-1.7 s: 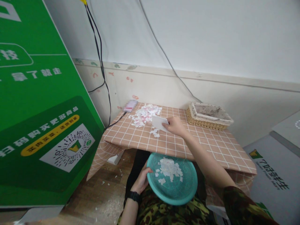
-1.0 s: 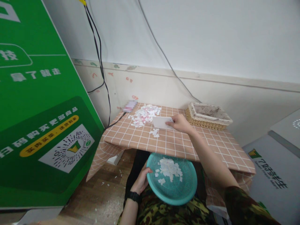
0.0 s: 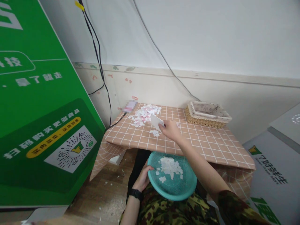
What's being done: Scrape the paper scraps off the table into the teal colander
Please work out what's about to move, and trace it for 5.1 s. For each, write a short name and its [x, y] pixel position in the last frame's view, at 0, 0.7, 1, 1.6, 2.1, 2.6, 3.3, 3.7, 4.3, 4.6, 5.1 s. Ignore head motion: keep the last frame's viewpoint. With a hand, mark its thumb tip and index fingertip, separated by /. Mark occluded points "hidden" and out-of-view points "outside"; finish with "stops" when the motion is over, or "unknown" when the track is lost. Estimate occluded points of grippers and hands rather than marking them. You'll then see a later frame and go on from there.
teal plastic colander: [172, 176] [172, 175] [172, 175] [170, 177] [167, 176] [166, 176] [164, 173] [163, 175] [159, 174] stops
white scraper card: [157, 122] [156, 133] [164, 131] [178, 128] [173, 130] [177, 131] [177, 133] [177, 135] [174, 138] [169, 142] [175, 133]
small clump of white paper scraps: [155, 133] [158, 131] [160, 132] [164, 134] [164, 134] [164, 134] [161, 136] [161, 137] [161, 143] [160, 156] hidden
left hand: [154, 170]/[155, 156] [155, 170]/[156, 158] [155, 169]/[156, 159] [150, 168]/[154, 165] [148, 170]/[152, 167] [149, 169]/[153, 164] [146, 169]/[149, 166] [144, 167]/[147, 164] [140, 165]/[144, 162] stops
right hand: [160, 125]/[163, 130] [163, 141]/[159, 135] [171, 134]/[170, 134] [184, 131]/[181, 130] [181, 133]/[178, 131] [183, 132]/[181, 132] [184, 132]/[183, 132] [183, 134]/[183, 129] [179, 136]/[180, 132] [175, 138]/[176, 132] [181, 132]/[181, 127]

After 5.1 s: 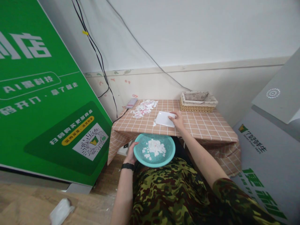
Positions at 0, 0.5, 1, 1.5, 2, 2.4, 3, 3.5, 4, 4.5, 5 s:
teal plastic colander: [154, 149] [154, 150] [153, 150] [153, 150] [153, 150] [153, 150] [163, 153] [166, 152] stops
white scraper card: [165, 119] [162, 120] [159, 121] [164, 113] [160, 117] [156, 126] [155, 111] [152, 109] [151, 110] [148, 109] [147, 109]
left hand: [139, 143]/[142, 142] [138, 143]/[142, 142] [138, 143]/[141, 143] [138, 143]/[141, 142] [138, 143]/[141, 142] [137, 143]/[140, 142] [147, 144]/[150, 145] [151, 143]/[155, 144] stops
right hand: [170, 117]/[170, 113] [165, 117]/[166, 114] [162, 119]/[163, 116] [167, 112]/[169, 109] [164, 115]/[165, 112] [160, 122]/[159, 118] [158, 110]/[159, 111] [155, 107]/[157, 109] [154, 108]/[156, 110] [151, 107]/[153, 108] [150, 108]/[152, 109]

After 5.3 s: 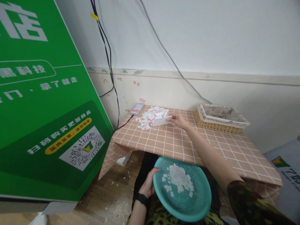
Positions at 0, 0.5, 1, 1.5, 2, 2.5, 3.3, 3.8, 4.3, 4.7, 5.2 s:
white scraper card: [162, 121] [160, 122] [159, 122] [158, 122] [155, 124] [158, 126] [154, 138] [187, 125] [154, 125] [151, 125] [144, 126]
right hand: [168, 120]/[167, 120] [166, 121]/[166, 121] [164, 120]/[165, 121] [163, 120]/[163, 120] [162, 123]/[161, 122] [163, 124]/[163, 123] [164, 148]/[156, 142] [190, 127]/[190, 128] [159, 126]/[161, 128] [157, 123]/[159, 125] [151, 124]/[150, 125]

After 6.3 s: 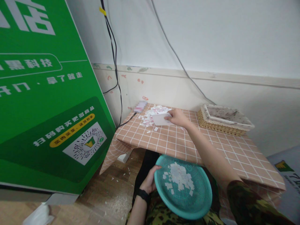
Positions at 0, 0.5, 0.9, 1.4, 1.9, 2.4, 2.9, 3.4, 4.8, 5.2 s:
teal plastic colander: [183, 186] [183, 186] [169, 181] [151, 173] [149, 170] [150, 171] [150, 171] [150, 171] [151, 172] [152, 172]
white scraper card: [161, 119] [167, 124] [172, 128] [161, 131] [154, 136] [161, 133] [161, 124] [162, 123] [144, 140] [183, 127]
left hand: [161, 166]/[167, 168] [160, 166]/[166, 168] [150, 163]/[153, 165] [133, 159]/[135, 159] [131, 158]/[134, 158] [131, 158]/[134, 158] [131, 158]/[134, 158] [131, 158]/[134, 158] [133, 158]/[135, 158] [134, 159]/[136, 159]
right hand: [166, 118]/[169, 120] [172, 122]/[176, 124] [177, 127]/[179, 130] [166, 132]/[166, 136] [160, 139]/[156, 138] [168, 134]/[169, 138] [167, 123]/[168, 125] [167, 123]/[168, 125] [155, 148]/[147, 143] [186, 133]/[184, 130]

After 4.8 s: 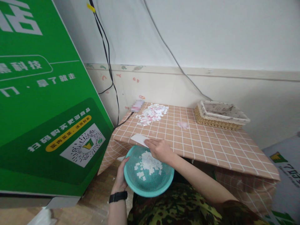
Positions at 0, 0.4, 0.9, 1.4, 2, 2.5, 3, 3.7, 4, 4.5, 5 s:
teal plastic colander: [149, 171] [150, 171] [150, 172] [151, 172] [167, 179] [176, 179] [174, 178] [174, 177] [174, 177] [173, 177] [167, 176]
white scraper card: [141, 140] [179, 125] [154, 121] [157, 119] [157, 116] [155, 116] [155, 116] [157, 117] [159, 116] [163, 115] [170, 124]
left hand: [131, 159]/[133, 158] [132, 159]/[134, 159] [132, 159]/[135, 159] [133, 159]/[135, 159] [146, 159]/[148, 161] [153, 159]/[156, 162] [152, 159]/[156, 161] [152, 159]/[155, 162] [152, 159]/[154, 161] [151, 159]/[155, 162] [145, 159]/[147, 160]
right hand: [152, 147]/[144, 142] [182, 131]/[181, 127] [160, 121]/[159, 121] [162, 117]/[163, 118] [162, 114]/[164, 116] [160, 114]/[163, 115] [161, 114]/[164, 115] [163, 115]/[165, 115] [164, 114]/[166, 115] [168, 114]/[168, 114] [174, 125]/[172, 125]

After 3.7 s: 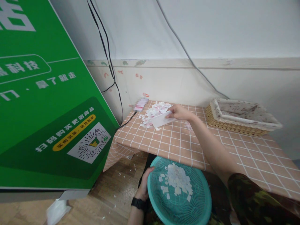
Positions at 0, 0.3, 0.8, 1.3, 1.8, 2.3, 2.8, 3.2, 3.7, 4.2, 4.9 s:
teal plastic colander: [180, 191] [179, 191] [178, 191] [171, 188] [164, 186] stops
white scraper card: [162, 119] [164, 119] [168, 118] [177, 128] [181, 149] [168, 126] [160, 124] [159, 123] [158, 124] [159, 125] [153, 124]
left hand: [155, 167]/[159, 170] [155, 167]/[158, 170] [154, 167]/[158, 170] [148, 166]/[150, 167] [142, 164]/[146, 164] [141, 164]/[143, 165] stops
right hand: [168, 117]/[170, 118] [170, 117]/[172, 118] [174, 117]/[174, 117] [181, 129]/[179, 129] [189, 152]/[182, 150] [174, 128]/[174, 130] [166, 124]/[166, 126] [165, 123]/[168, 126] [163, 124]/[165, 125] [165, 126]/[164, 125] [159, 123]/[161, 125]

